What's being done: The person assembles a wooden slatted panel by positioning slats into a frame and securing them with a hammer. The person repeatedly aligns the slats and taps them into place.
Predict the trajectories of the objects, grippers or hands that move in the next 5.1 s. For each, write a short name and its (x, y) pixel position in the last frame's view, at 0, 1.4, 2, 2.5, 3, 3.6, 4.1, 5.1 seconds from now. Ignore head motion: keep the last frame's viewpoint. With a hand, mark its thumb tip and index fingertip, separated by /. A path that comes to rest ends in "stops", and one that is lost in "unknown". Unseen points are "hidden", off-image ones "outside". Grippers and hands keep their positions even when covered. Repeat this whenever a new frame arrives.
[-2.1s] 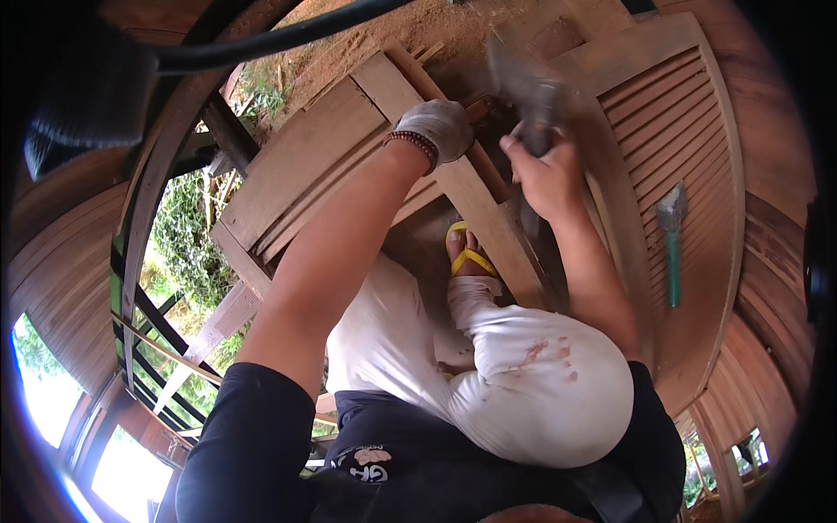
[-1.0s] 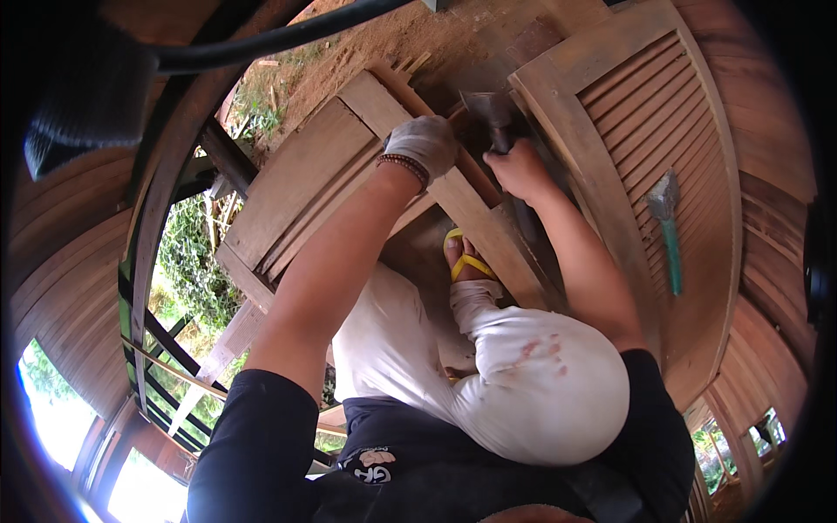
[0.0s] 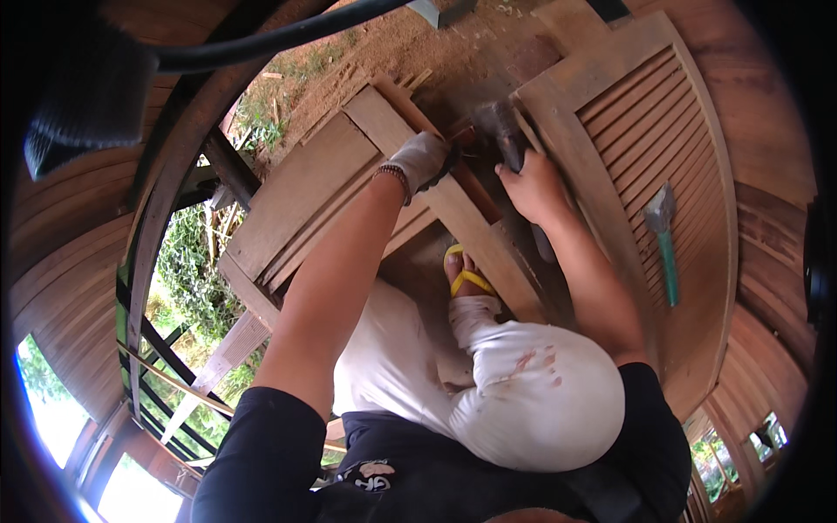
hatchet with dark handle: (511, 152) (506, 170) (511, 156) (496, 163) (507, 168) (498, 120) (439, 73) (507, 106)
short reddish wood piece: (456, 136) (448, 157) (437, 181) (441, 161) (424, 116) (405, 92) (414, 102) (434, 123)
left hand: (454, 147)/(442, 168) (440, 179)/(431, 161) (408, 196)/(416, 194) (439, 153)/(441, 150) (443, 125)/(421, 116) (413, 93)/(398, 87) (417, 105)/(399, 98) (445, 139)/(432, 129)
right hand: (498, 153)/(512, 154) (493, 189)/(504, 177) (483, 185)/(484, 173) (467, 186)/(475, 170) (505, 194)/(520, 168) (501, 162)/(519, 118) (467, 102)/(462, 60) (500, 144)/(524, 106)

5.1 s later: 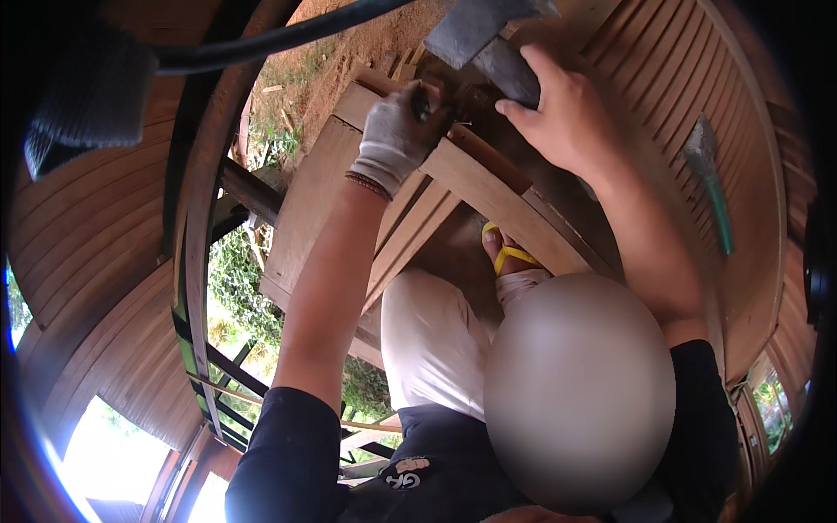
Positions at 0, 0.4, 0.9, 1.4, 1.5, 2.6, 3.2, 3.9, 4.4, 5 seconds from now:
hatchet with dark handle: (500, 58) (542, 47) (499, 85) (488, 66) (503, 42) (527, 38) (488, 91) (625, 48) (498, 91) (582, 170)
short reddish wood piece: (430, 94) (443, 97) (437, 102) (433, 96) (428, 99) (430, 104) (428, 106) (439, 108) (435, 104) (431, 124)
left hand: (446, 108)/(430, 101) (461, 114)/(440, 102) (463, 111)/(441, 99) (453, 109)/(434, 103) (450, 112)/(432, 106) (447, 118)/(427, 112) (456, 119)/(432, 104) (459, 122)/(434, 105) (454, 120)/(428, 90) (339, 299)/(309, 314)
right hand: (504, 102)/(519, 52) (519, 88)/(540, 29) (516, 131)/(526, 96) (521, 107)/(522, 64) (514, 88)/(530, 42) (507, 78)/(537, 30) (522, 140)/(537, 118) (523, 87)/(552, 65) (519, 134)/(525, 101) (572, 200)/(588, 167)

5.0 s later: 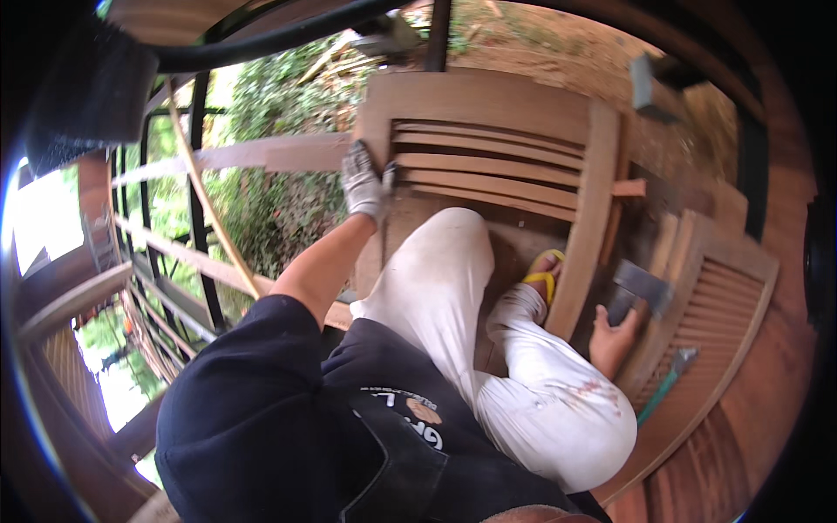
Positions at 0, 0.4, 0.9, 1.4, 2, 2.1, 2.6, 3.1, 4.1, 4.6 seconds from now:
hatchet with dark handle: (625, 301) (620, 287) (659, 274) (699, 218) (614, 290) (613, 293) (611, 305) (618, 311) (617, 302) (619, 303)
left hand: (391, 166)/(355, 144) (398, 158)/(361, 137) (392, 158)/(357, 135) (387, 156)/(358, 134) (497, 179)/(496, 154) (507, 183)/(501, 151) (507, 177)/(506, 152) (516, 179)/(519, 155) stops
right hand: (602, 307)/(628, 304) (595, 292)/(623, 290) (633, 271)/(651, 271) (677, 225)/(692, 232) (597, 292)/(604, 298) (596, 298)/(603, 300) (595, 306)/(611, 303) (599, 310)/(618, 311) (597, 301)/(618, 299) (599, 301)/(621, 300)

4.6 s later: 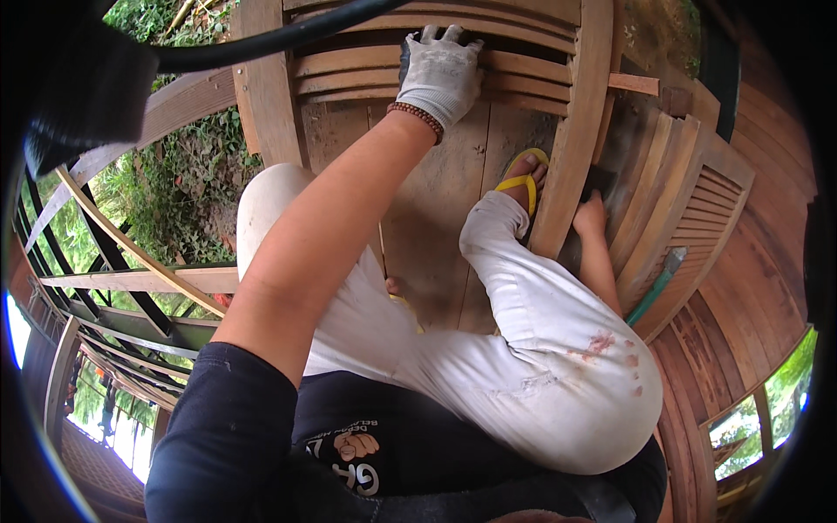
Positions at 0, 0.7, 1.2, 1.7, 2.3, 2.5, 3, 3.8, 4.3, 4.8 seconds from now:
hatchet with dark handle: (592, 196) (593, 197) (590, 196) (596, 198) (663, 129) (762, 182) (753, 182) (621, 196) (674, 129) (649, 159)
left hand: (476, 69)/(475, 40) (476, 68)/(478, 39) (470, 69)/(475, 39) outside (280, 31)/(224, 26) (269, 36)/(215, 32) (271, 32)/(217, 29) (271, 29)/(216, 26) (281, 24)/(228, 18) (273, 30)/(217, 25)
right hand: (571, 195)/(593, 191) (572, 195)/(592, 191) (568, 193)/(589, 191) (581, 196)/(596, 199) (667, 128)/(684, 121) (767, 165)/(765, 161) (750, 164)/(740, 173) (610, 206)/(629, 200) (670, 141)/(674, 144) (634, 160)/(644, 157)

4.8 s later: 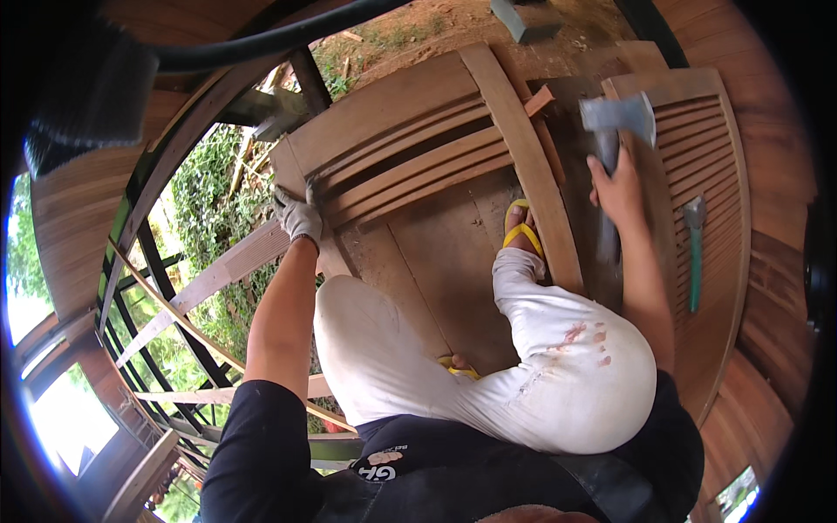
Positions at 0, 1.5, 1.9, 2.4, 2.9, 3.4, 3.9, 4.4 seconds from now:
hatchet with dark handle: (608, 149) (594, 238) (603, 229) stops
short reddish wood piece: (538, 101) (538, 101) (538, 101) (548, 117) (572, 158) (572, 177) (585, 161) (585, 161)
left hand: (312, 185)/(273, 187) (304, 267)/(300, 268) (400, 90)/(382, 85) (493, 54)/(476, 56) (488, 51)/(473, 50) (479, 50)/(469, 49) (343, 102)/(316, 101) (335, 215)/(299, 226)
right hand: (590, 160)/(604, 151) (576, 252)/(597, 247) (579, 242)/(598, 230) (555, 133)/(561, 122) (584, 181)/(588, 176) (574, 198)/(580, 194) (560, 189)/(568, 181) (544, 250)/(572, 229)

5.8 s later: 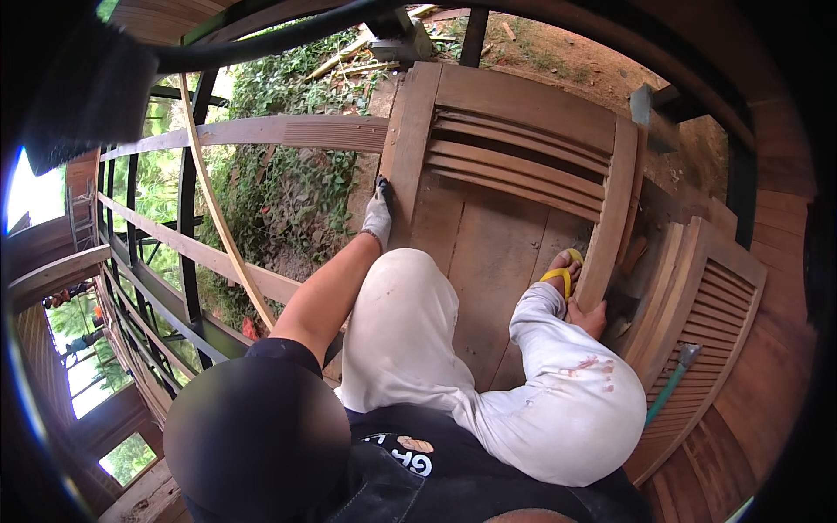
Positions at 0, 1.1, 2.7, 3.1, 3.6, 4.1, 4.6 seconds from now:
long thin wooden slat: hidden hidden (582, 493) (589, 270) (524, 185) (542, 200) (541, 211)
left hand: (370, 182)/(377, 193) (462, 277)/(462, 269) (469, 280)/(472, 273) (516, 212)/(526, 222) (457, 157)/(464, 167) (464, 156)/(467, 135) (476, 155)/(475, 137)
right hand: (567, 295)/(590, 295) (606, 368)/(611, 365) (612, 517)/(620, 511) (665, 361)/(658, 359) (618, 223)/(612, 224) (640, 257)/(634, 257) (625, 277)/(622, 281)

